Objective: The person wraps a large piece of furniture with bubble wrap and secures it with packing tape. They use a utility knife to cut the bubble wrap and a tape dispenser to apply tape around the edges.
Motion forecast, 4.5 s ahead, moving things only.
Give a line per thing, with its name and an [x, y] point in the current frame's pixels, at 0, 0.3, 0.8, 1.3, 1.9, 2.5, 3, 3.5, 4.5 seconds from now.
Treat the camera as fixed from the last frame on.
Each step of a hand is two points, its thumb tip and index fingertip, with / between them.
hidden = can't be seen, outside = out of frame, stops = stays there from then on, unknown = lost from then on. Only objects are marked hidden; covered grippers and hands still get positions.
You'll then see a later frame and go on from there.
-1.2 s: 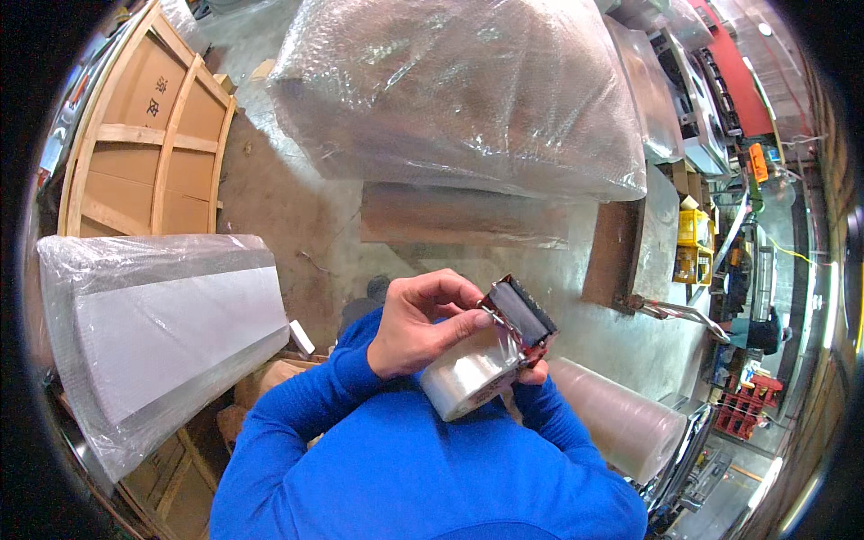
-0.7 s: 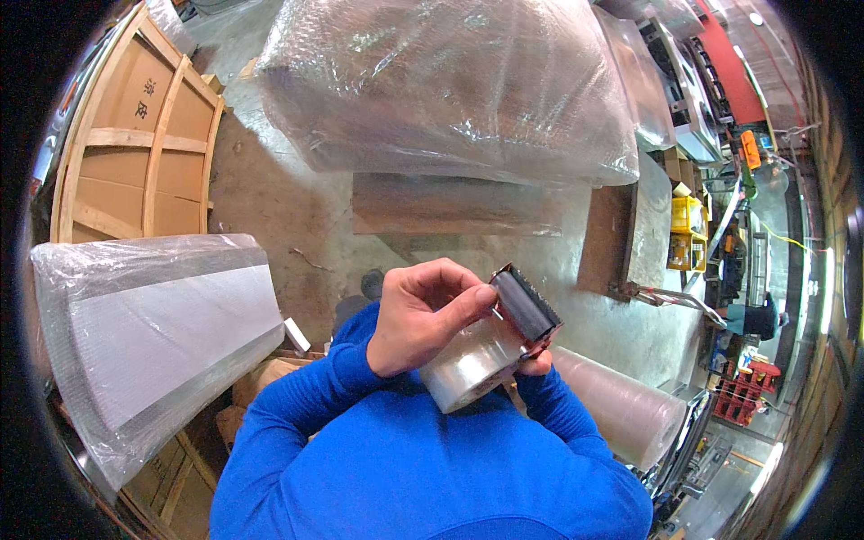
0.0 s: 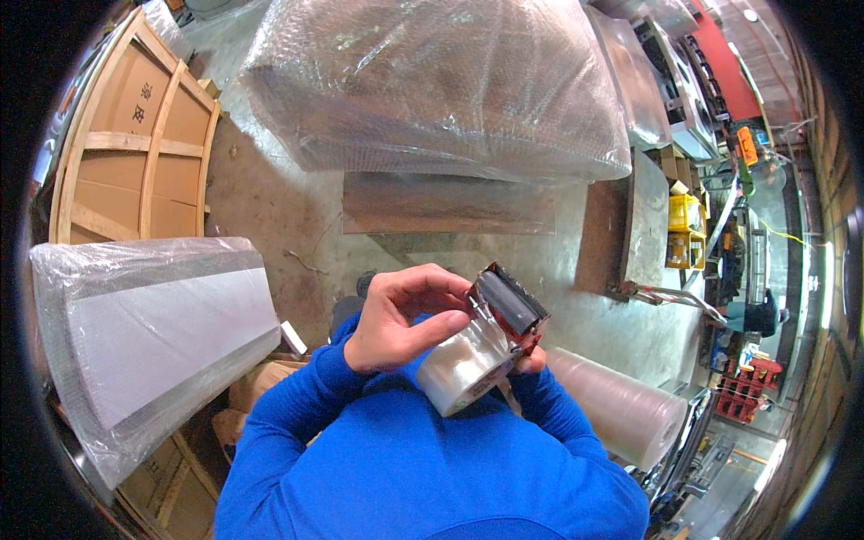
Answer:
red tape dispenser with clear tape roll: [483, 342] [483, 345] [481, 342] [482, 342] [475, 341] [479, 343] [480, 343] [486, 340] [496, 322]
left hand: [463, 309]/[472, 297] [467, 309]/[470, 302] [473, 303]/[472, 294] [475, 300]/[475, 291] [461, 311]/[461, 298] [466, 309]/[467, 295] [470, 305]/[471, 298] [480, 301]/[476, 295] [448, 290]/[451, 293]
right hand: [518, 370]/[488, 309] [521, 368]/[479, 324] [519, 370]/[487, 307] [521, 365]/[488, 316] [513, 369]/[476, 318] [510, 371]/[485, 309] [522, 371]/[483, 318] [531, 371]/[484, 307] [519, 373]/[534, 287]

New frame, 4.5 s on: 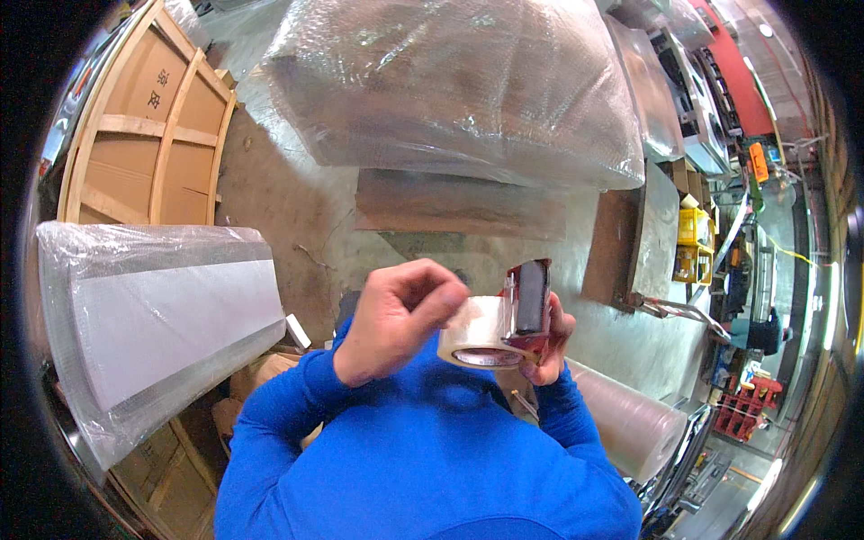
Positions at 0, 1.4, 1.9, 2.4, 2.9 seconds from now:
red tape dispenser with clear tape roll: [504, 324] [496, 348] [496, 360] [499, 371] [487, 355]
left hand: [459, 289]/[461, 293] [471, 315]/[487, 292] [485, 331]/[491, 317] [491, 342]/[496, 334] [480, 329]/[487, 310]
right hand: [524, 376]/[543, 290] [533, 391]/[524, 305] [516, 389]/[507, 321] [526, 399]/[522, 325] [514, 383]/[509, 305]

